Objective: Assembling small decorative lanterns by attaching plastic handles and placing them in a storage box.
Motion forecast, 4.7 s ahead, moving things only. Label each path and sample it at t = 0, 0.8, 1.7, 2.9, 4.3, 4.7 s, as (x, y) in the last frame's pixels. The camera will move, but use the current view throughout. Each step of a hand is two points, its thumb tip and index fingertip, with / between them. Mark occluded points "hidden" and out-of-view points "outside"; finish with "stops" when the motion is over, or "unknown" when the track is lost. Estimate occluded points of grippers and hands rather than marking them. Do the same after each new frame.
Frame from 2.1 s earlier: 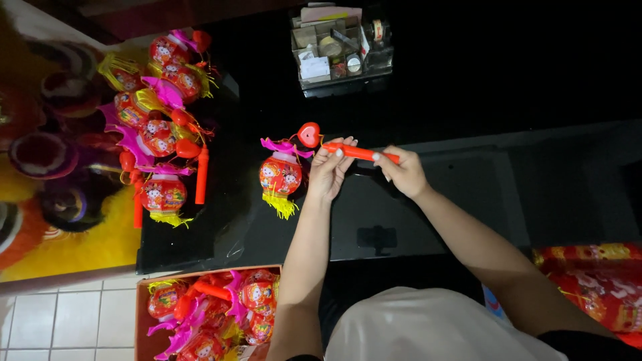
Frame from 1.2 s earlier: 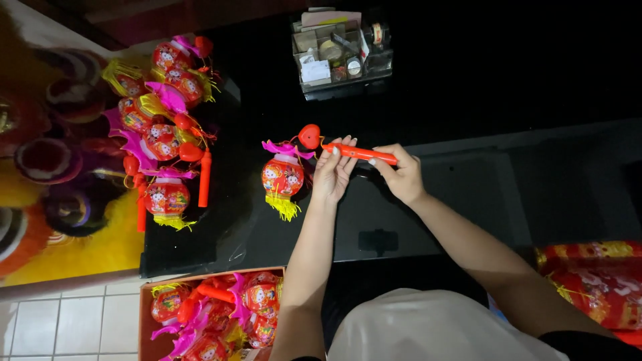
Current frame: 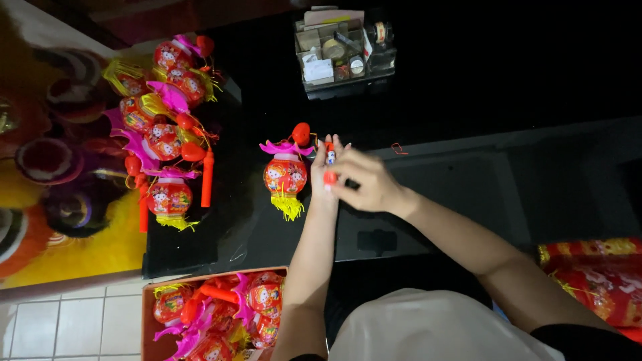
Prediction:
red plastic handle tube: (331, 178) (371, 107) (348, 133) (355, 161) (361, 162) (362, 162)
blue and white battery: hidden (340, 153) hidden (366, 128) stops
blue and white battery: (330, 157) (334, 162) hidden (356, 136) stops
left hand: (322, 144)/(328, 138) (324, 139)/(333, 137) (331, 141)/(332, 133) (332, 146)/(332, 140) (337, 148)/(334, 141) (339, 149)/(335, 141)
right hand: (325, 183)/(326, 178) (368, 112)/(369, 93) (351, 142)/(349, 125) (365, 171)/(367, 173) (364, 170)/(370, 159) (366, 170)/(373, 165)

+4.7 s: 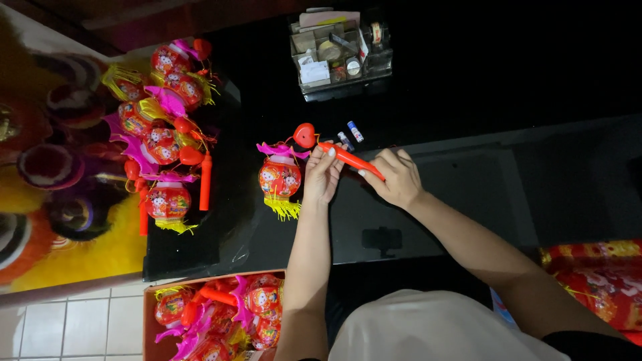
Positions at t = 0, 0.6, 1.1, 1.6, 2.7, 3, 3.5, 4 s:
red lantern with pink top and yellow tassel: (280, 178) (280, 178) (280, 178) (280, 178) (365, 210) (364, 154) (236, 103) (224, 123)
red plastic handle tube: (358, 163) (361, 163) (361, 162) (362, 162) (383, 165) (405, 99) (290, 91) hidden
left hand: (335, 150)/(331, 143) (336, 151)/(332, 143) (339, 152)/(334, 143) (341, 155)/(336, 144) (347, 253)/(305, 171) (361, 167)/(336, 122) (251, 92)/(197, 97) (268, 116)/(215, 105)
right hand: (362, 171)/(369, 166) (362, 171)/(370, 161) (362, 171)/(369, 159) (362, 171)/(364, 158) (403, 173)/(385, 177) (414, 107)/(403, 99) (296, 105)/(286, 79) (289, 151)/(280, 134)

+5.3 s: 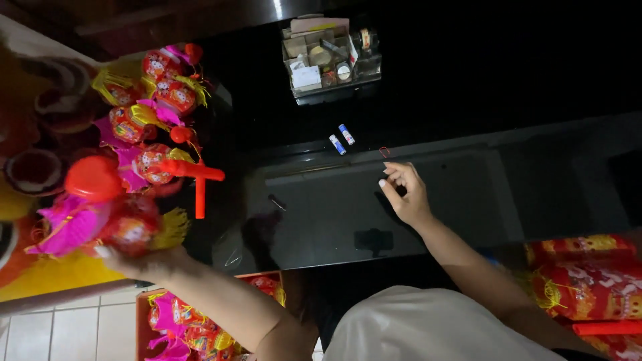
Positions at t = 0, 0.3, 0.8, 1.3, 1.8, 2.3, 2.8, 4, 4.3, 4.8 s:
red lantern with pink top and yellow tassel: (120, 225) (276, 203) (317, 192) (326, 178) (321, 179) (320, 180) (324, 178) (349, 197) (350, 196) (361, 194)
red plastic handle tube: (196, 171) (349, 201) (395, 175) (383, 166) (384, 169) (386, 170) (388, 170) (384, 178) (385, 180) (401, 199)
left hand: (108, 222)/(97, 197) (219, 203)/(221, 173) (291, 192)/(315, 169) (296, 165)/(330, 155) (293, 172)/(315, 162) (299, 177)/(312, 164) (304, 178)/(318, 165) (358, 218)/(345, 191) (354, 217)/(357, 211) (331, 197)/(335, 179)
right hand: (383, 182)/(388, 165) (353, 236)/(371, 162) (387, 169)/(375, 153) (384, 153)/(370, 155) (383, 157)/(368, 161) (381, 161)/(371, 156) (382, 161)/(372, 154) (391, 192)/(383, 182) (409, 198)/(386, 195) (403, 192)/(389, 183)

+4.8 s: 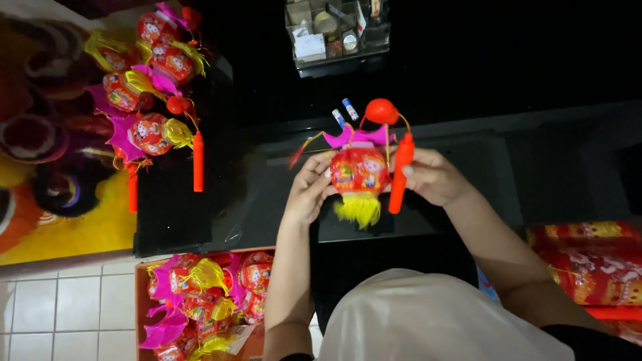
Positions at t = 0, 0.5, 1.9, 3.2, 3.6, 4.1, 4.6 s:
red lantern with pink top and yellow tassel: (359, 171) (334, 165) (309, 178) (278, 177) stops
red plastic handle tube: (400, 178) (416, 159) (398, 151) (374, 155) (359, 144) (367, 142) (368, 140)
left hand: (327, 173)/(332, 155) (323, 168)/(326, 146) (320, 194)/(297, 164) (362, 144)/(364, 130) (346, 139)/(345, 125) (339, 134)/(339, 123) (339, 134)/(340, 122)
right hand: (402, 170)/(389, 160) (421, 131)/(403, 147) (390, 141)/(381, 133) (370, 149)/(362, 150) (372, 148)/(366, 155) (375, 148)/(374, 143) (376, 146)/(377, 144)

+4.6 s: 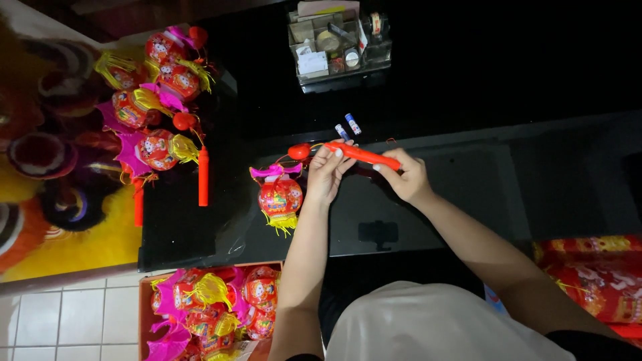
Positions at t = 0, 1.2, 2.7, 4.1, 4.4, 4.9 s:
red plastic handle tube: (370, 157) (370, 154) (373, 150) (341, 166) (342, 166) (349, 170)
blue and white battery: (352, 123) (352, 123) (352, 123) (361, 127) (370, 122) (368, 140)
left hand: (341, 151)/(342, 139) (340, 149)/(341, 139) (338, 151)/(337, 150) (344, 152)/(338, 155) (346, 154)/(338, 155) (360, 162)/(345, 160)
right hand: (378, 163)/(380, 161) (380, 160)/(377, 147) (386, 155)/(385, 146) (368, 135)/(369, 128) (378, 122)/(372, 114) (372, 134)/(362, 127)

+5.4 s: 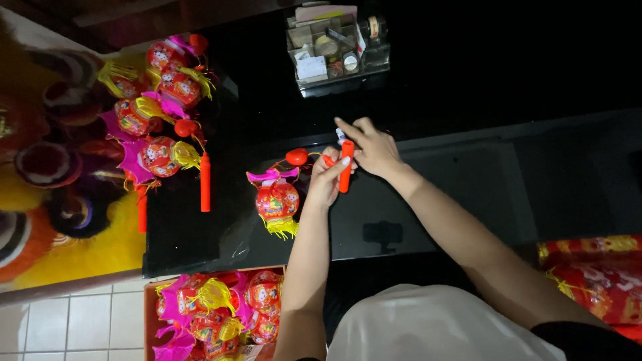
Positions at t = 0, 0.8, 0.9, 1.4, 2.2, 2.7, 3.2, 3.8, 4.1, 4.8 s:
red plastic handle tube: (346, 166) (350, 170) (350, 171) (352, 173) (345, 155) (357, 162) (361, 159) (362, 163) stops
blue and white battery: (341, 135) (366, 135) (368, 134) (367, 136) (329, 138) hidden hidden hidden hidden hidden
left hand: (348, 160)/(335, 161) (356, 166)/(339, 165) (357, 166)/(339, 165) (360, 168)/(341, 166) (340, 148)/(326, 158) (337, 144)/(338, 141) (344, 149)/(340, 136) stops
right hand: (350, 147)/(339, 122) (369, 132)/(368, 117) (372, 129)/(369, 116) (370, 129)/(368, 117) (348, 167)/(349, 131) (354, 168)/(351, 151) (359, 164)/(355, 150) (361, 165)/(361, 162) (357, 170)/(361, 157) (362, 160)/(355, 161)

